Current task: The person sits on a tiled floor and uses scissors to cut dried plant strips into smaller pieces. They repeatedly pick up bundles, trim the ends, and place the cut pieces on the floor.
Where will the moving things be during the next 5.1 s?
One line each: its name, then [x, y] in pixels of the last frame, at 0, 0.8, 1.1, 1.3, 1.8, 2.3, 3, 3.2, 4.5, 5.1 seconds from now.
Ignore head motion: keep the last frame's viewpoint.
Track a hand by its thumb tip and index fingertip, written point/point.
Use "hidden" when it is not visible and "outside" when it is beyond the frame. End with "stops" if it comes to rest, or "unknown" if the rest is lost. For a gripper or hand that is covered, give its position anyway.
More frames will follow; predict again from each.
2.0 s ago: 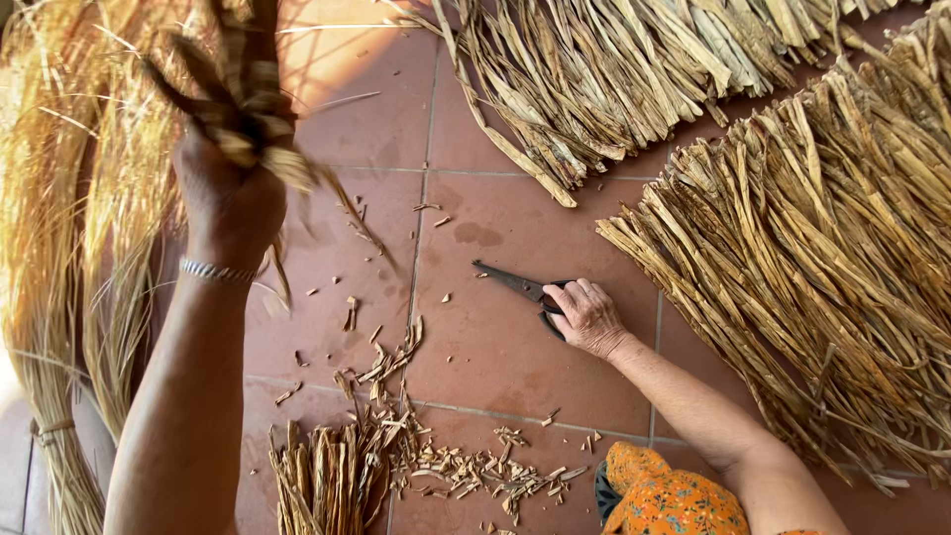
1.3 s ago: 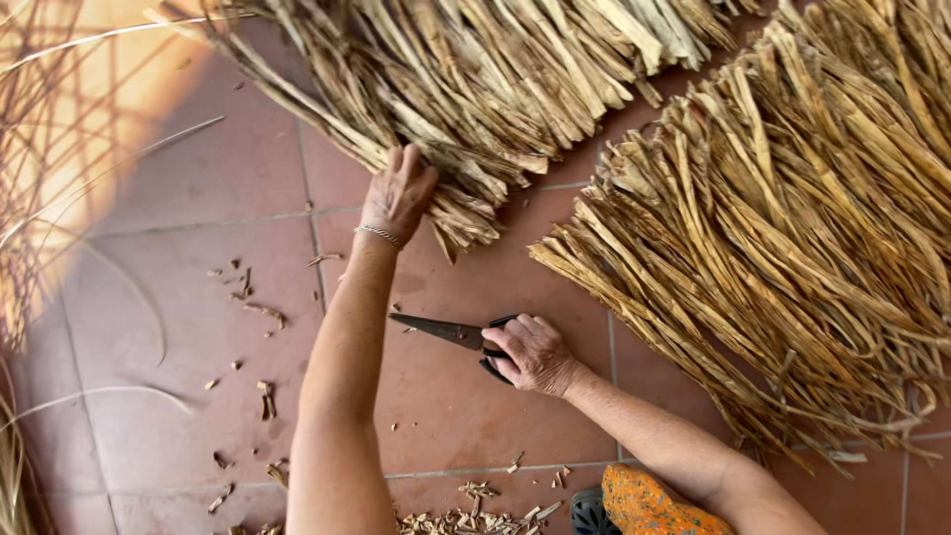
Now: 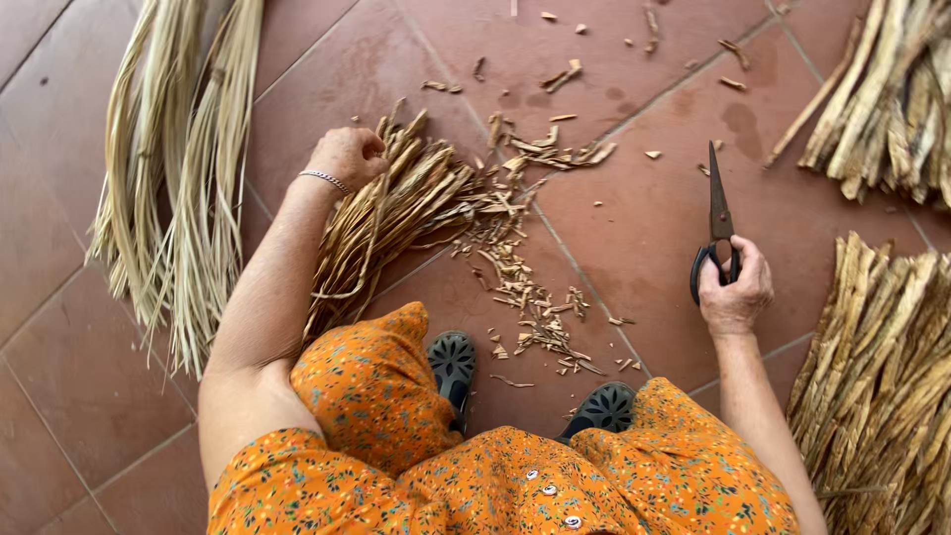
black-handled scissors: [719, 230] [629, 245] [630, 251] [642, 275] stops
bundle of brown dried strips: hidden [397, 177] [381, 163] [372, 170] [477, 198] [467, 197] [504, 206] [517, 209] [500, 212] [505, 214]
left hand: [386, 163]/[381, 150] [399, 189]/[386, 174] [391, 178]/[390, 167] [386, 169]/[390, 161] [491, 207]/[501, 184] [485, 192]/[477, 181] [503, 231]/[508, 230] [510, 243]/[520, 237] [493, 212]/[500, 207] [502, 225]/[503, 220]
right hand: [710, 257]/[733, 239] [634, 282]/[649, 245] [633, 276]/[653, 253] [603, 253]/[612, 222] [526, 169]/[520, 164] [516, 186]/[513, 183] [573, 161]/[566, 155] [569, 159]/[561, 155] [539, 185]/[538, 186] [532, 186]/[521, 181]

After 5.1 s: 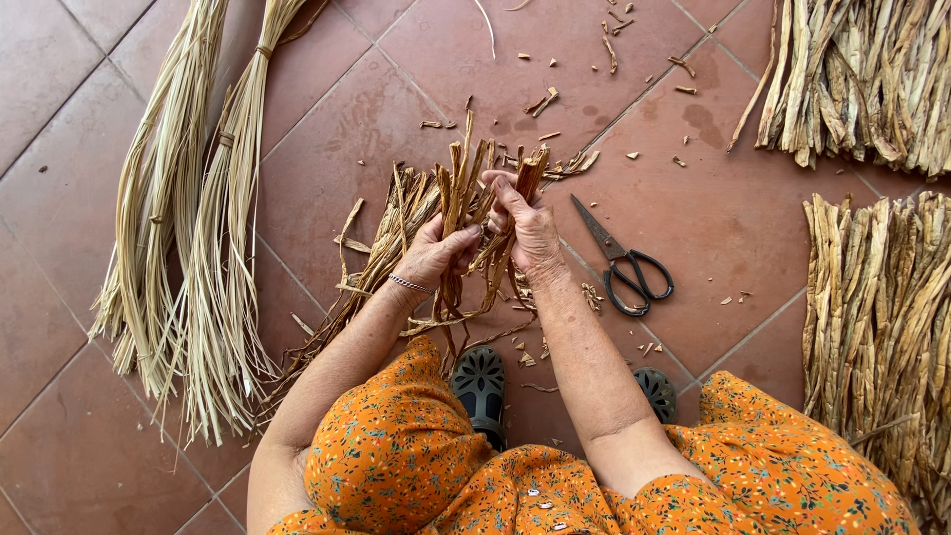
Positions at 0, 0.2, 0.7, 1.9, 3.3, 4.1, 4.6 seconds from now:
bundle of brown dried strips: [475, 215] [472, 212] [482, 213] [481, 228] [479, 235] [413, 207] [426, 207]
left hand: [474, 227]/[475, 221] [470, 223]/[474, 208] [472, 224]/[482, 229] [463, 222]/[474, 232] [494, 255]/[492, 250] [423, 175]/[421, 170] [440, 186]/[441, 176]
right hand: [497, 184]/[486, 181] [477, 203]/[475, 195] [510, 177]/[502, 184] [497, 182]/[495, 179] [516, 162]/[476, 159] [636, 277]/[645, 257] [603, 255]/[628, 233]

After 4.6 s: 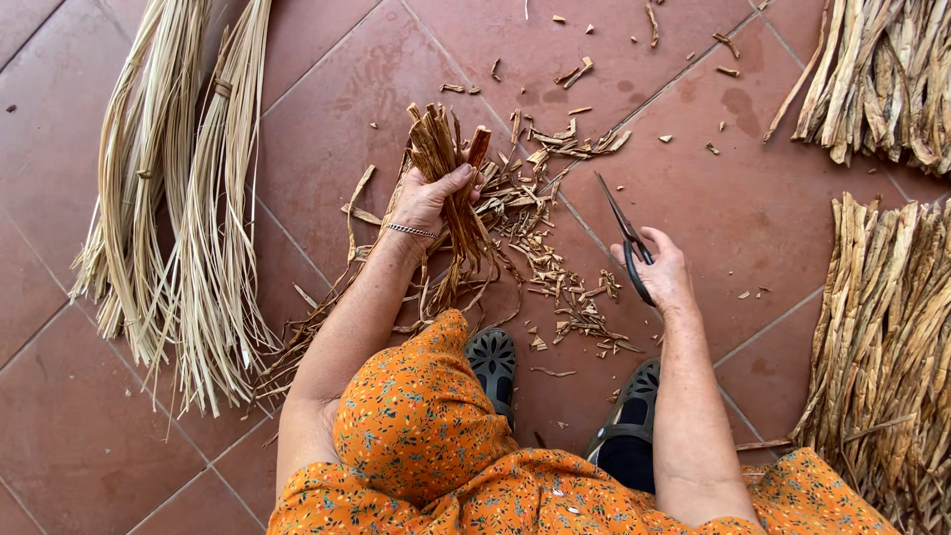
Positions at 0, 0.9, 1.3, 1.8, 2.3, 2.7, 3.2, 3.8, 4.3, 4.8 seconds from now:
black-handled scissors: [632, 242] [523, 234] [556, 211] [570, 185] [591, 178] [531, 218] [516, 227] [517, 225] [547, 200] [540, 212]
bundle of brown dried strips: [449, 190] [464, 196] [474, 205] [516, 210] [494, 228] [449, 196] [454, 199] [453, 199] [466, 211] [474, 219]
left hand: [465, 169]/[465, 159] [482, 179]/[484, 179] [497, 189]/[494, 205] [522, 238]/[516, 182] [518, 230]/[518, 216] [468, 182]/[470, 175] [474, 185]/[471, 184] [474, 186]/[472, 184] [494, 200]/[487, 179] [503, 222]/[498, 193]
right hand: [614, 250]/[639, 229] [528, 251]/[523, 225] [539, 229]/[540, 214] [517, 217]/[558, 175] [545, 204]/[572, 169] [539, 231]/[517, 210] [515, 238]/[507, 212] [515, 236]/[513, 217] [531, 223]/[542, 190] [534, 249]/[550, 186]

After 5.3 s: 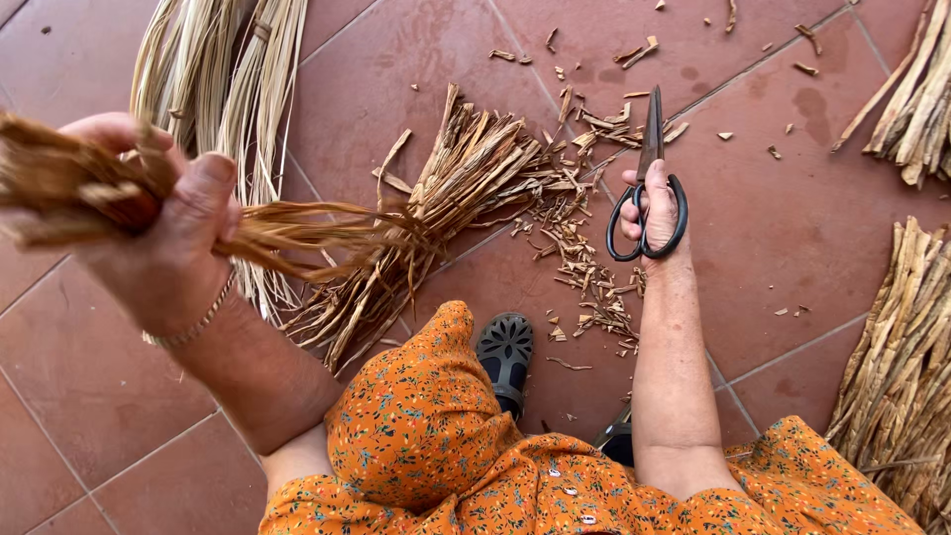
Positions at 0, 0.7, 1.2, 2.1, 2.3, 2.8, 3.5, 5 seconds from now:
black-handled scissors: [651, 175] [628, 197] [600, 194] [504, 208] [506, 208] [518, 198] [528, 203] [495, 245]
bundle of brown dried strips: [171, 205] [412, 126] [423, 154] [422, 177] [429, 175] [435, 177] [439, 184] [284, 146]
left hand: [226, 165]/[162, 141] [432, 110]/[417, 101] [446, 148]/[426, 139] [449, 173]/[443, 167] [458, 179]/[451, 177] [462, 179]/[459, 181] [465, 185]/[461, 179] [314, 115]/[289, 112]
right hand: [657, 159]/[626, 178] [628, 195]/[612, 204] [594, 197]/[584, 203] [511, 218]/[500, 199] [511, 219]/[500, 200] [518, 208]/[504, 209] [516, 212]/[525, 184] [489, 241]/[488, 260]

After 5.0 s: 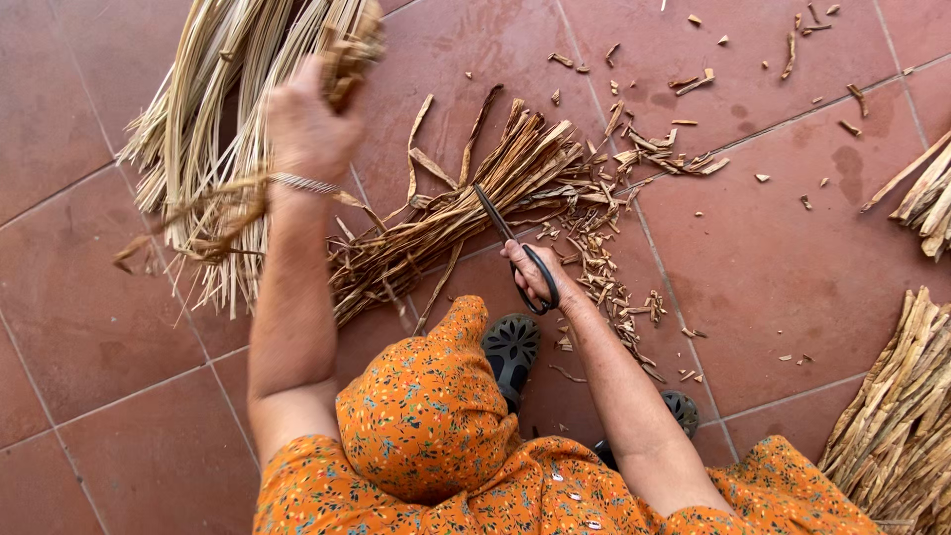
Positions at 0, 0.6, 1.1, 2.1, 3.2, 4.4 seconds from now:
black-handled scissors: [514, 247] [530, 254] [546, 218] [558, 206] [491, 230] [634, 185]
bundle of brown dried strips: [319, 111] [459, 136] [464, 122] [454, 155] [389, 156] [517, 82]
left hand: [357, 84]/[330, 76] [485, 124]/[475, 116] [479, 124]/[469, 115] [484, 147]/[480, 149] [416, 144]/[406, 147] [581, 73]/[575, 55]
right hand: [511, 242]/[504, 260] [537, 249]/[517, 261] [554, 219]/[534, 223] [548, 207]/[544, 201] [486, 251]/[495, 217] [661, 259]/[614, 140]

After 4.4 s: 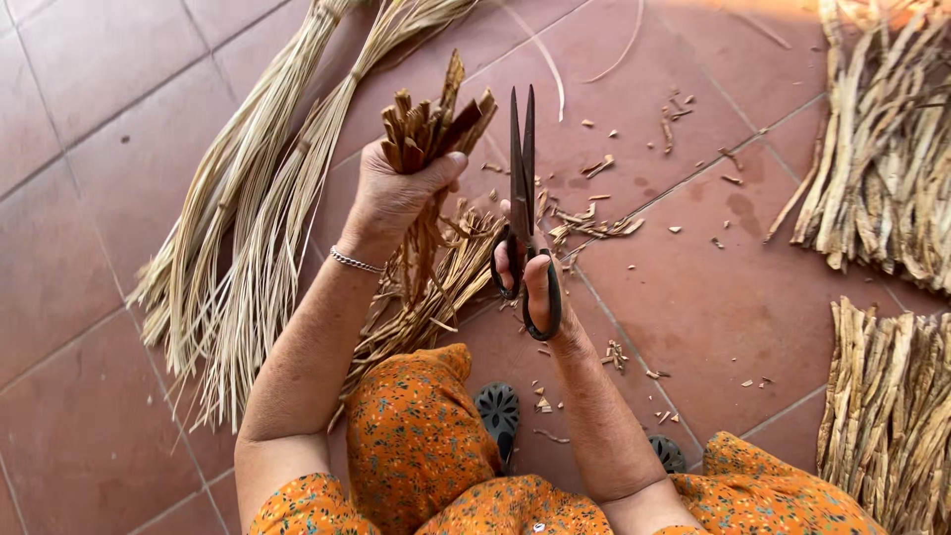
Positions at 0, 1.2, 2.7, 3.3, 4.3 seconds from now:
black-handled scissors: [522, 223] [591, 218] [602, 318] [634, 332] [634, 332]
bundle of brown dried strips: [423, 171] [492, 207] [442, 114] [572, 133] [581, 252]
left hand: [461, 159]/[456, 150] [529, 216]/[517, 204] outside/[419, 37] [656, 85]/[647, 89] [415, 200]/[364, 164]
right hand: [545, 262]/[509, 203] [575, 258]/[587, 188] [617, 346]/[615, 310] [540, 255]/[606, 116] [591, 249]/[591, 250]

